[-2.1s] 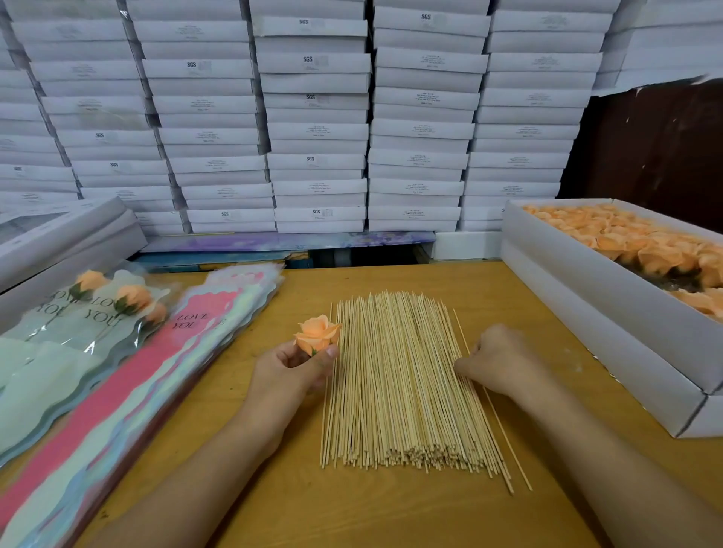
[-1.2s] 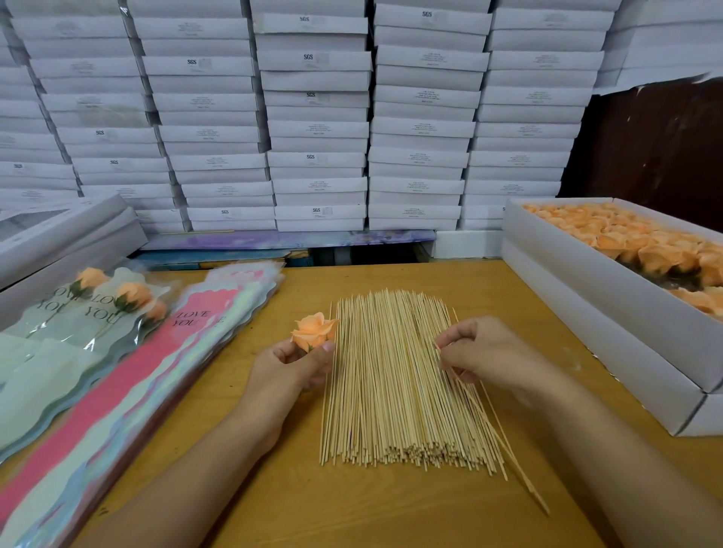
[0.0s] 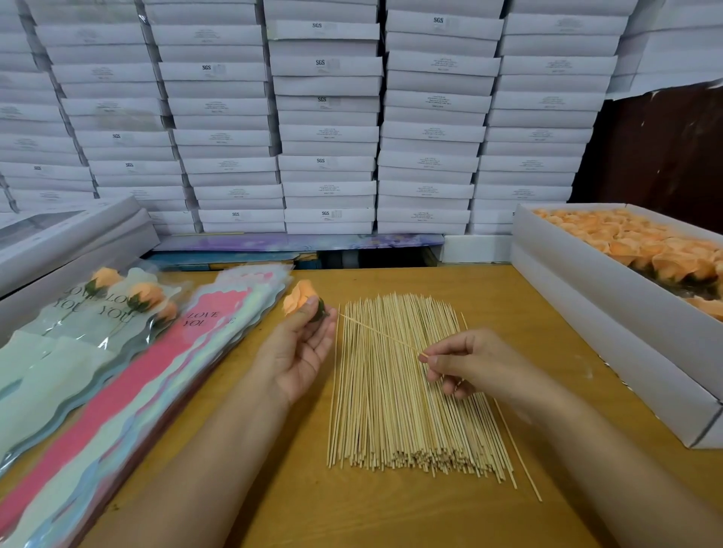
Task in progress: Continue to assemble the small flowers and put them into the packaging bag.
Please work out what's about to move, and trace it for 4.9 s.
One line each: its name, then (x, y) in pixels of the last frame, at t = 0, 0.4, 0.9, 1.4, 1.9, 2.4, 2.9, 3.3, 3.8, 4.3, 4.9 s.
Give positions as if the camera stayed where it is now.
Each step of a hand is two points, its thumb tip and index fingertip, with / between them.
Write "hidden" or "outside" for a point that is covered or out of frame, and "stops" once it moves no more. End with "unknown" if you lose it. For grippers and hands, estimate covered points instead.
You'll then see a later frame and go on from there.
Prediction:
thin bamboo stick: (435, 357) (435, 360) (434, 360) (436, 362) (437, 365) (441, 355) (445, 357) (448, 356) (448, 347) (448, 354) (435, 377)
left hand: (321, 305)/(324, 305) (329, 307)/(333, 306) (329, 308)/(333, 307) (331, 309)/(333, 310) (336, 311)/(339, 311) (327, 308)/(330, 308) (328, 311)/(330, 309) (330, 311)/(330, 309) stops
right hand: (427, 362)/(418, 360) (426, 360)/(416, 359) (423, 359)/(414, 361) (423, 361)/(416, 363) (421, 361)/(416, 371) (419, 357)/(428, 354) (421, 348)/(427, 362) (424, 349)/(421, 358) (433, 334)/(433, 354) (432, 339)/(435, 361) (422, 374)/(415, 369)

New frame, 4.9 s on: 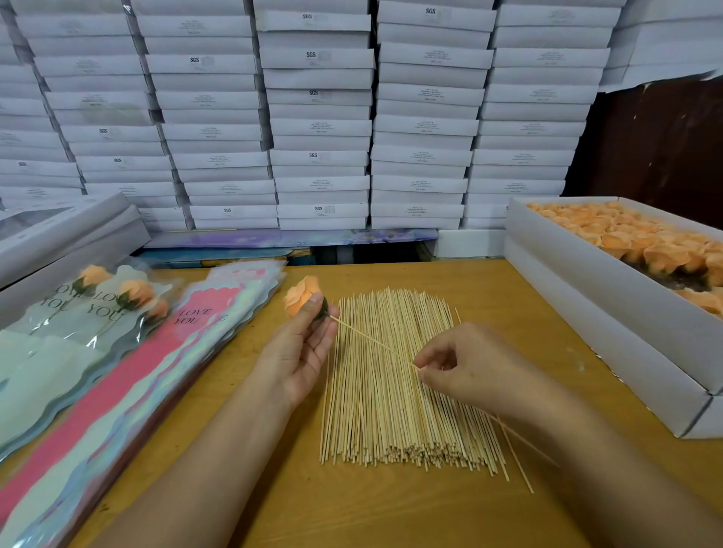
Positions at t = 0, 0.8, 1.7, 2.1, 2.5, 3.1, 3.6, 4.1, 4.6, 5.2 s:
orange artificial rose head: (305, 297) (386, 247) (423, 235) (421, 236) (422, 236) (421, 229) (440, 213) (413, 218) (413, 229) (405, 229)
thin bamboo stick: (428, 372) (424, 382) (421, 377) (421, 378) (421, 378) (421, 374) (422, 358) (419, 369) (410, 380) (408, 380)
pink LOVE YOU flower sleeve: (114, 390) (114, 390) (125, 389) (125, 385) (142, 391) (221, 389) (351, 424) (376, 425) (373, 433) (361, 428)
left hand: (324, 302)/(328, 303) (330, 318)/(329, 317) (180, 339)/(151, 353) (178, 341)/(147, 351) (183, 339)/(176, 316) (256, 322)/(260, 300) (355, 405)/(367, 367) (361, 360)/(338, 314) (374, 351)/(378, 357) (367, 355)/(371, 362)
right hand: (415, 369)/(408, 364) (410, 365)/(407, 364) (412, 364)/(410, 353) (411, 365)/(410, 353) (413, 365)/(409, 352) (411, 360)/(406, 348) (418, 347)/(411, 335) (411, 360)/(405, 347) (402, 366)/(397, 356) (400, 368)/(395, 358)

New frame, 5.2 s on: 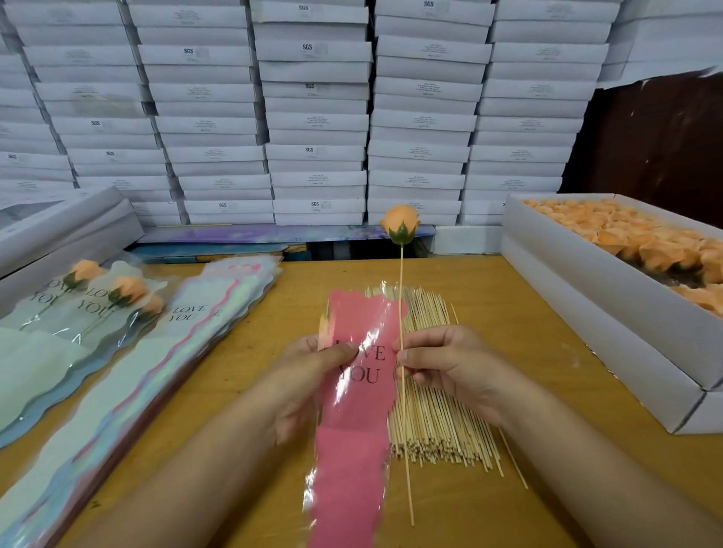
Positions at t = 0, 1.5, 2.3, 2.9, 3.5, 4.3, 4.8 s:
orange artificial rose head: (401, 224) (429, 194) (456, 66) (402, 111) (375, 152) (393, 182) (379, 202)
thin bamboo stick: (403, 376) (426, 319) (427, 186) (397, 231) (370, 275) (376, 305) (367, 329)
pink LOVE YOU flower sleeve: (355, 424) (344, 428) (347, 430) (346, 431) (347, 428) (343, 431) (340, 432)
left hand: (363, 350)/(366, 358) (364, 360)/(350, 344) (370, 368)/(353, 350) (366, 365)/(349, 347) (365, 357)/(354, 346) (369, 366)/(361, 346) (363, 364)/(359, 346)
right hand: (396, 364)/(391, 354) (419, 307)/(415, 300) (426, 177)/(426, 176) (393, 224)/(394, 225) (362, 275)/(362, 272) (378, 236)/(376, 238) (366, 275)/(363, 277)

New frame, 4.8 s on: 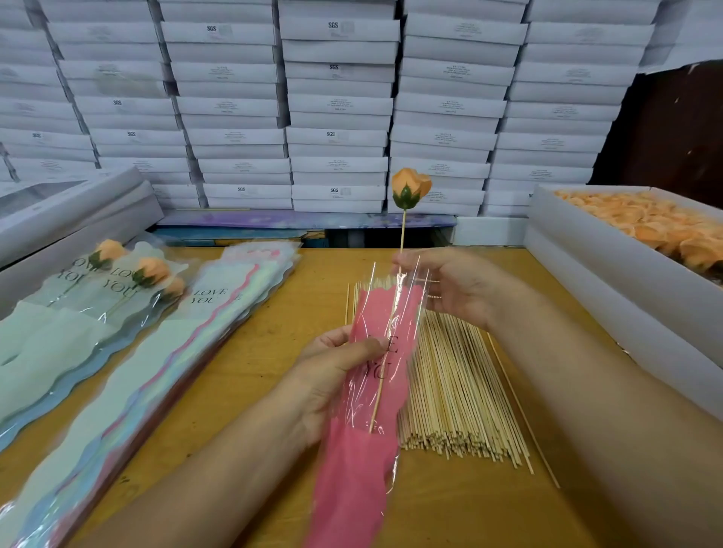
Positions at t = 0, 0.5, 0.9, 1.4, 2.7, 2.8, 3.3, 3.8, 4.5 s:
orange artificial rose head: (410, 188) (428, 188) (402, 224) (404, 232) (395, 290) (393, 295) (380, 306) (387, 302) (378, 321)
thin bamboo stick: (392, 319) (398, 326) (385, 360) (386, 366) (375, 420) (374, 425) (346, 429) (376, 433) (352, 450)
pink LOVE YOU flower sleeve: (365, 420) (370, 422) (366, 422) (367, 423) (365, 425) (364, 428) (346, 435) (368, 437) (355, 442)
left hand: (392, 354)/(384, 335) (399, 359)/(385, 337) (393, 355)/(386, 335) (396, 359)/(387, 337) (388, 341)/(386, 338) (383, 332)/(387, 336) (356, 314)/(381, 335) (380, 327)/(373, 321) (353, 318)/(369, 327)
right hand: (394, 263)/(389, 265) (410, 222)/(411, 225) (390, 263)/(391, 264) (394, 267)/(396, 264) (397, 253)/(391, 279) (392, 260)/(389, 286) (377, 281)/(375, 294) (387, 296)/(385, 290) (374, 281)/(374, 306)

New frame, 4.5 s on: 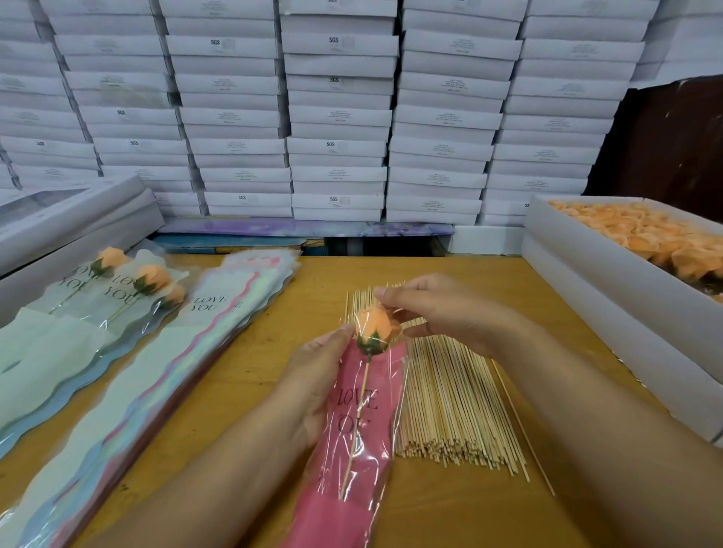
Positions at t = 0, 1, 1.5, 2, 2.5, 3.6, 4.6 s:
orange artificial rose head: (376, 329) (367, 333) (381, 320) (384, 318) (382, 341) (373, 375) (401, 327)
thin bamboo stick: (350, 458) (346, 463) (389, 451) (397, 451) (390, 470) (363, 493) (389, 428)
pink LOVE YOU flower sleeve: (354, 450) (349, 452) (380, 449) (387, 448) (377, 448) (360, 454) (376, 430)
left hand: (352, 326)/(368, 335) (359, 324)/(370, 332) (381, 333)/(374, 315) (383, 332)/(378, 330) (378, 334)/(365, 322) (366, 329)/(360, 319) (391, 340)/(392, 344)
right hand: (372, 290)/(372, 314) (368, 328)/(360, 327) (385, 326)/(374, 295) (387, 324)/(375, 292) (377, 303)/(365, 300) (366, 322)/(356, 309) (391, 323)/(386, 330)

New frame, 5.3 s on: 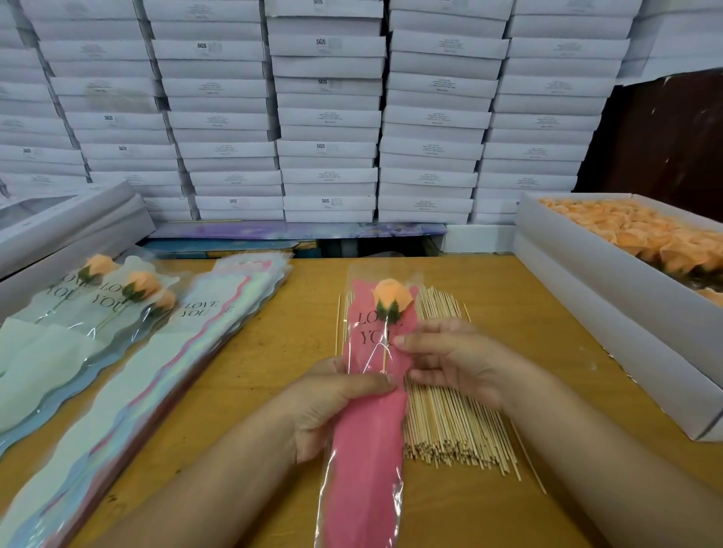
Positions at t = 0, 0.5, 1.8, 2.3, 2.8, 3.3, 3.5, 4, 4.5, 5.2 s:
orange artificial rose head: (392, 299) (394, 297) (180, 239) (159, 251) (134, 266) (105, 282) stops
thin bamboo stick: (382, 395) (383, 396) (112, 302) (89, 319) (59, 341) stops
pink LOVE YOU flower sleeve: (371, 416) (372, 416) (74, 354) (58, 355) (39, 356) stops
left hand: (404, 391)/(402, 374) (399, 393)/(402, 385) (146, 307)/(130, 278) unknown
right hand: (389, 348)/(389, 342) (398, 351)/(396, 338) (440, 318)/(432, 320) (444, 320)/(435, 321) (449, 317)/(439, 318) (452, 324)/(443, 324) (453, 327)/(444, 326) (506, 275)/(493, 271) (632, 245)/(634, 236) (613, 290)/(620, 253)

